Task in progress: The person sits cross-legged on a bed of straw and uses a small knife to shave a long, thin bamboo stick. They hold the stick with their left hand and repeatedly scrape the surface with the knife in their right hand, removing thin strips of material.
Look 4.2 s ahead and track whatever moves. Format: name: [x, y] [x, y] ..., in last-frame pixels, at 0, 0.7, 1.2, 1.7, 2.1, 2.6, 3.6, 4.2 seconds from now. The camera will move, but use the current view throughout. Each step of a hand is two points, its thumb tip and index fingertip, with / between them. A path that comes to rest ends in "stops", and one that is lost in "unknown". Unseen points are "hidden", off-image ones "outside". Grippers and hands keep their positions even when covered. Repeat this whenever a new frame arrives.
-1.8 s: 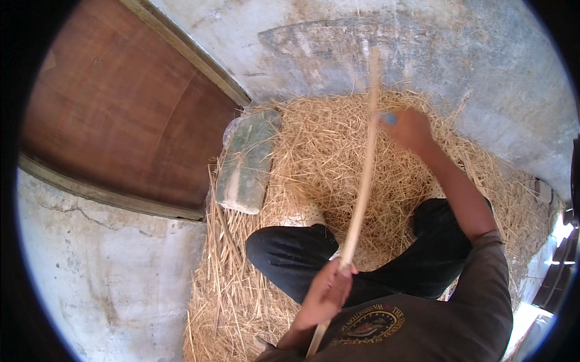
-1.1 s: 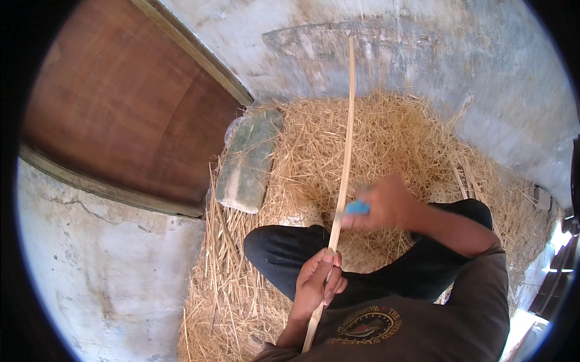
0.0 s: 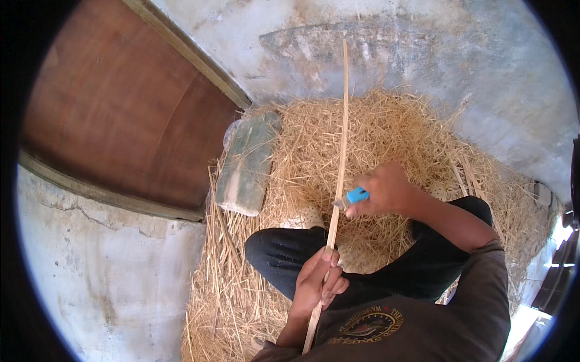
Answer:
long thin bamboo stick: [338, 199] [359, 198] [363, 200] [389, 207] [337, 213] [337, 186] [353, 194] [342, 199]
small blue-handled knife: [355, 195] [379, 139] [408, 113] [415, 85] [444, 108] [351, 214] [369, 163] [391, 150]
left hand: [324, 251]/[334, 264] [340, 263]/[349, 276] [344, 268]/[352, 277] [352, 298]/[353, 308] [326, 281]/[331, 282] [329, 241]/[341, 245] [339, 257]/[348, 268] [332, 265]/[341, 272]
right hand: [348, 219]/[372, 194] [372, 145]/[394, 147] [395, 105]/[407, 122] [416, 80]/[420, 94] [439, 100]/[451, 115] [344, 233]/[372, 206] [355, 177]/[385, 165] [379, 159]/[398, 158]

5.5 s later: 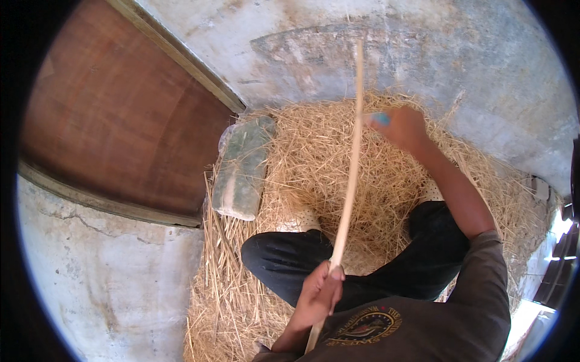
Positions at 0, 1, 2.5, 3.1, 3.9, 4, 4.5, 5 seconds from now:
long thin bamboo stick: [350, 197] [345, 192] [346, 207] [331, 200] [361, 206] [346, 206] [349, 210] [346, 215]
small blue-handled knife: [380, 119] [355, 201] [428, 107] [347, 218] [382, 150] [356, 225] [362, 205] [373, 137]
left hand: [337, 271]/[343, 278] [327, 256]/[337, 270] [330, 287]/[336, 293] [325, 263]/[333, 271] [340, 274]/[348, 286] [336, 271]/[341, 282] [340, 278]/[339, 285] [337, 288]/[336, 294]
right hand: [365, 121]/[393, 131] [346, 212]/[376, 195] [414, 105]/[435, 125] [339, 236]/[365, 210] [367, 158]/[389, 157] [347, 238]/[373, 219] [353, 227]/[377, 199] [357, 142]/[383, 147]

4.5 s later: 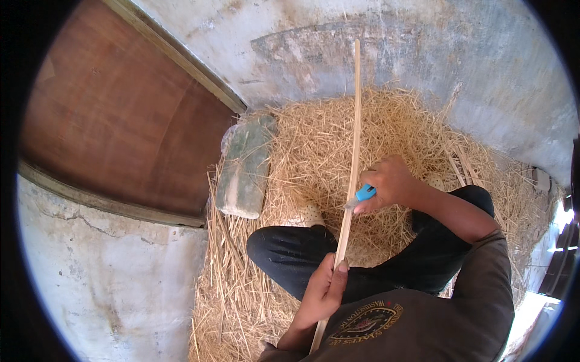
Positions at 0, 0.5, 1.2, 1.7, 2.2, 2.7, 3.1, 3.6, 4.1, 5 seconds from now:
long thin bamboo stick: [351, 197] [348, 203] [328, 195] [335, 203] [343, 210] [351, 209] [333, 204] [352, 213] [325, 205] [328, 201]
small blue-handled knife: [363, 194] [371, 130] [345, 199] [351, 176] [363, 151] [370, 135] [349, 178] [371, 121] [340, 190] [343, 203]
left hand: [345, 265]/[345, 273] [343, 275]/[342, 282] [325, 268]/[323, 247] [335, 274]/[327, 250] [335, 281]/[333, 261] [338, 287]/[335, 268] [332, 279]/[328, 258] [341, 290]/[340, 271] [323, 264]/[324, 241] [321, 262]/[329, 240]
right hand: [356, 215]/[377, 188] [356, 134]/[381, 139] [336, 217]/[364, 197] [341, 191]/[367, 183] [349, 161]/[372, 159] [352, 150]/[379, 152] [337, 190]/[364, 178] [359, 127]/[386, 135] [329, 209]/[358, 189] [335, 214]/[360, 195]

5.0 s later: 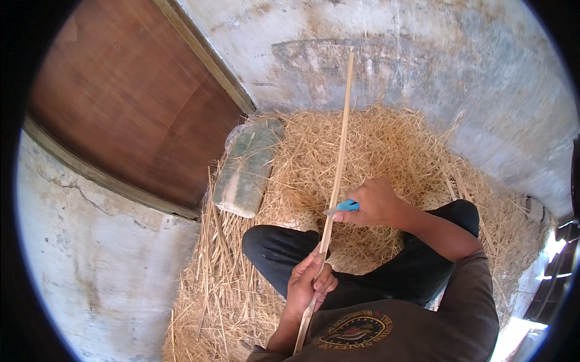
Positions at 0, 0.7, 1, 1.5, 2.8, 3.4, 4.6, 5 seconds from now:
long thin bamboo stick: [333, 201] [343, 207] [340, 207] [357, 214] [341, 210] [345, 206] [340, 212] [346, 208]
small blue-handled knife: [345, 206] [358, 180] [350, 197] [378, 147] [360, 181] [364, 178] [350, 194] [367, 152]
left hand: [321, 258]/[329, 238] [335, 265]/[336, 243] [332, 269]/[333, 249] [344, 280]/[344, 259] [324, 269]/[335, 250] [337, 269]/[335, 246] [332, 274]/[332, 261] [333, 277]/[334, 272]
right hand: [338, 214]/[362, 201] [347, 184]/[370, 184] [341, 208]/[364, 200] [360, 157]/[374, 160] [349, 192]/[375, 185] [350, 188]/[375, 186] [351, 190]/[368, 186] [362, 161]/[379, 172]

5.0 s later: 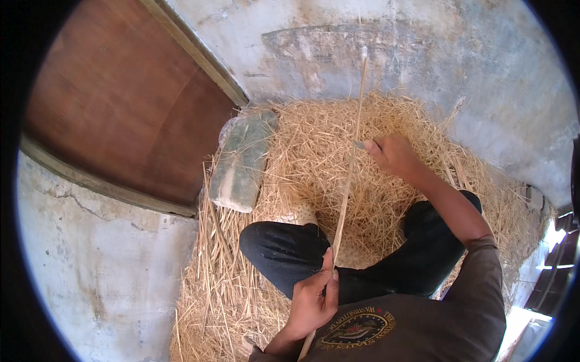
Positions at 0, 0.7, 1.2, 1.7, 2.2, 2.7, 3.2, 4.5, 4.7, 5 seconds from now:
long thin bamboo stick: [344, 206] [360, 205] [332, 198] [342, 193] [338, 195] [335, 190] [345, 194] [347, 193] [351, 193] [378, 202]
small blue-handled knife: [364, 146] [392, 109] [397, 127] [349, 199] [350, 176] [346, 188] [368, 134] [372, 143] [363, 175] [419, 95]
left hand: [333, 279]/[334, 274] [338, 292]/[340, 284] [318, 257]/[329, 243] [334, 255]/[339, 236] [333, 261]/[334, 240] [331, 257]/[327, 234] [331, 272]/[332, 264] [336, 266]/[337, 251] [337, 272]/[337, 255] [343, 294]/[347, 283]
right hand: [359, 156]/[377, 166] [382, 102]/[399, 118] [399, 125]/[405, 138] [344, 205]/[369, 192] [338, 195]/[360, 185] [340, 202]/[363, 184] [344, 192]/[369, 184] [356, 163]/[380, 160] [357, 177]/[381, 169] [409, 87]/[424, 106]

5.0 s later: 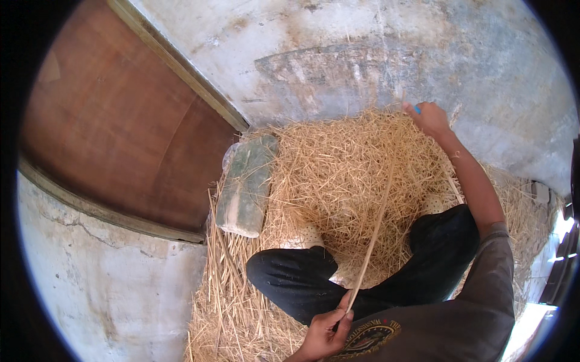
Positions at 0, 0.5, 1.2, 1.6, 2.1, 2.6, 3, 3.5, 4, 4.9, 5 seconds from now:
long thin bamboo stick: [378, 224] [349, 209] [347, 213] [353, 216] [366, 217] [335, 208] [339, 213] [350, 215] [346, 210] [351, 203] [350, 201]
small blue-handled knife: [416, 110] [359, 223] [365, 178] [371, 159] [416, 117] [352, 207] [355, 197] [369, 154] [360, 216] [369, 166] [367, 162]
left hand: [347, 314]/[350, 304] [332, 280]/[342, 261] [339, 286]/[340, 267] [342, 289]/[344, 269] [342, 300]/[347, 281] [330, 278]/[338, 261] [332, 280]/[337, 262] [338, 286]/[344, 266] [333, 284]/[336, 265] [340, 286]/[341, 266] [339, 287]/[340, 266]
right hand: [405, 103]/[422, 120] [355, 226]/[380, 215] [353, 196]/[378, 190] [357, 174]/[381, 173] [400, 109]/[413, 128] [345, 215]/[373, 202] [345, 215]/[370, 201] [358, 163]/[385, 161] [351, 224]/[371, 207] [358, 175]/[387, 168] [357, 177]/[385, 166]

